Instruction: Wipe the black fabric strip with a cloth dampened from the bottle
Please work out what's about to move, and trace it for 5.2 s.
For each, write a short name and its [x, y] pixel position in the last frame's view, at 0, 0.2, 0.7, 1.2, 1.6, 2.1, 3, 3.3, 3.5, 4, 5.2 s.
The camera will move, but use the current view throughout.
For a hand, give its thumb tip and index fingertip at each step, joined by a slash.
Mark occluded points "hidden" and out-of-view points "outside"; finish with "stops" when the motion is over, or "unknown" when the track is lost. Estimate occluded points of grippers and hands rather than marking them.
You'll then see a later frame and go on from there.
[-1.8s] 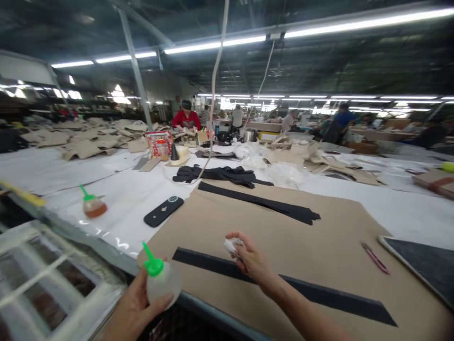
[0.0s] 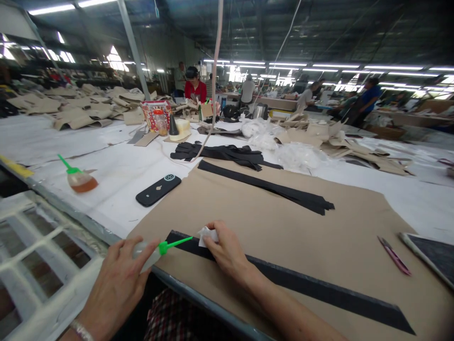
clear squeeze bottle with green nozzle: [145, 256] [147, 253] [148, 251] [152, 253] [156, 253] [154, 254] [107, 195] stops
small white cloth: [207, 237] [203, 240] [200, 238] [200, 240] [205, 245] [204, 247] [202, 217] [203, 223] [197, 235] hidden hidden
left hand: [145, 262]/[158, 241] [142, 260]/[159, 240] [138, 258]/[159, 237] [148, 262]/[164, 239] [148, 265]/[168, 242] [145, 266]/[167, 242] [114, 190]/[101, 185] [113, 198]/[92, 188] [164, 250]/[172, 236] [178, 259]/[186, 245] [176, 261]/[185, 244]
right hand: [208, 238]/[205, 233] [203, 239]/[200, 237] [200, 239]/[198, 237] [202, 243]/[196, 239] [205, 255]/[200, 250] [204, 254]/[201, 253] [204, 222]/[204, 221] [206, 225]/[202, 227] [202, 233]/[201, 231] [188, 236]/[187, 239] [174, 226]/[171, 226]

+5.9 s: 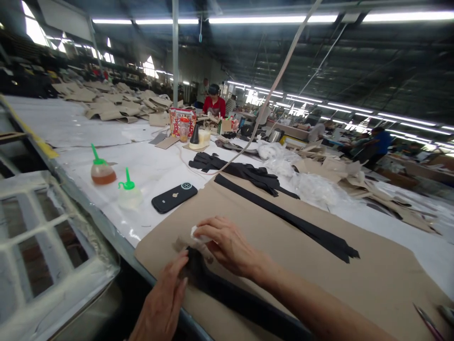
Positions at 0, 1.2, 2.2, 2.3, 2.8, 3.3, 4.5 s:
small white cloth: [197, 234] [174, 244] hidden hidden [239, 267] [231, 274] [252, 290]
black fabric strip: [259, 307] [241, 304] stops
left hand: [184, 280]/[189, 258] [162, 248]/[163, 237] [166, 252]/[163, 236] [166, 253]/[163, 236] [176, 258]/[162, 236] [179, 261]/[166, 237] unknown
right hand: [210, 243]/[193, 238] [179, 257]/[173, 254] [202, 255]/[198, 255] [188, 248]/[182, 246] [254, 296]/[245, 300] [241, 313]/[231, 307] [260, 340]/[253, 318]

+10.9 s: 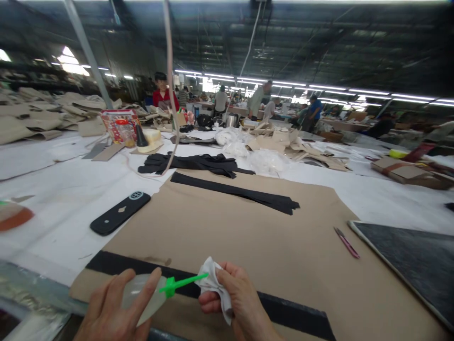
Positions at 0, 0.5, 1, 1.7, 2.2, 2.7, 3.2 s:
clear squeeze bottle with green nozzle: hidden [98, 227] [87, 227] [74, 227] stops
small white cloth: [214, 282] [226, 275] [237, 268] [132, 262] [143, 262] [174, 267] [189, 263]

